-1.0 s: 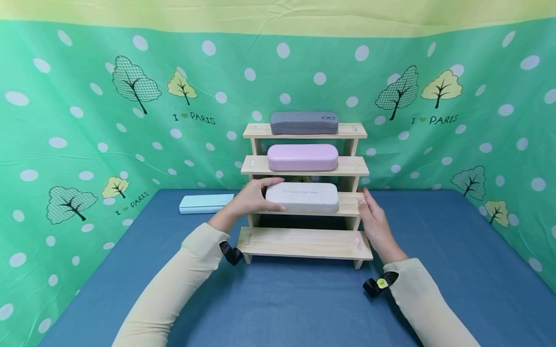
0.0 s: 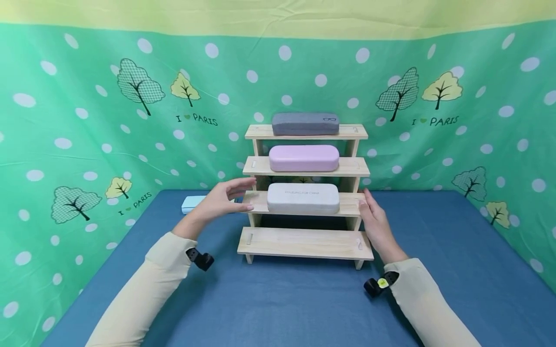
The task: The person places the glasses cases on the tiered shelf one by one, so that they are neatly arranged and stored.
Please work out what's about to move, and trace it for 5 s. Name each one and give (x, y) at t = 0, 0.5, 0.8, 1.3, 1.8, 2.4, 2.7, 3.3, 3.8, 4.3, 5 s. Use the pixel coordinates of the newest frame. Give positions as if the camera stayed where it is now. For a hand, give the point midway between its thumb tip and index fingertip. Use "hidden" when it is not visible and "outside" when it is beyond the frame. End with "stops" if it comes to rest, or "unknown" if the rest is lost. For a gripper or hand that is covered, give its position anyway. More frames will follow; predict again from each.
left hand: (250, 193) (216, 194) (203, 195) (194, 192) (192, 191) (190, 194) (192, 198) (193, 201) (193, 205) (197, 209) (193, 202)

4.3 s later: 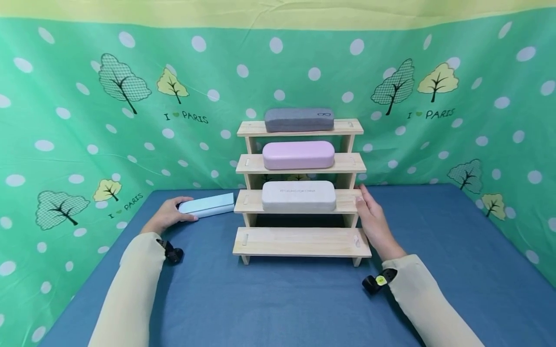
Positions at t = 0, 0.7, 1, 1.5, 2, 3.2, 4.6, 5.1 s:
light blue glasses case: (207, 205) (203, 198) (194, 194) (193, 189) (196, 185) (219, 194) (292, 233) (300, 240)
left hand: (190, 209) (186, 203) (176, 200) (174, 193) (175, 190) (197, 200) (271, 233) (279, 239)

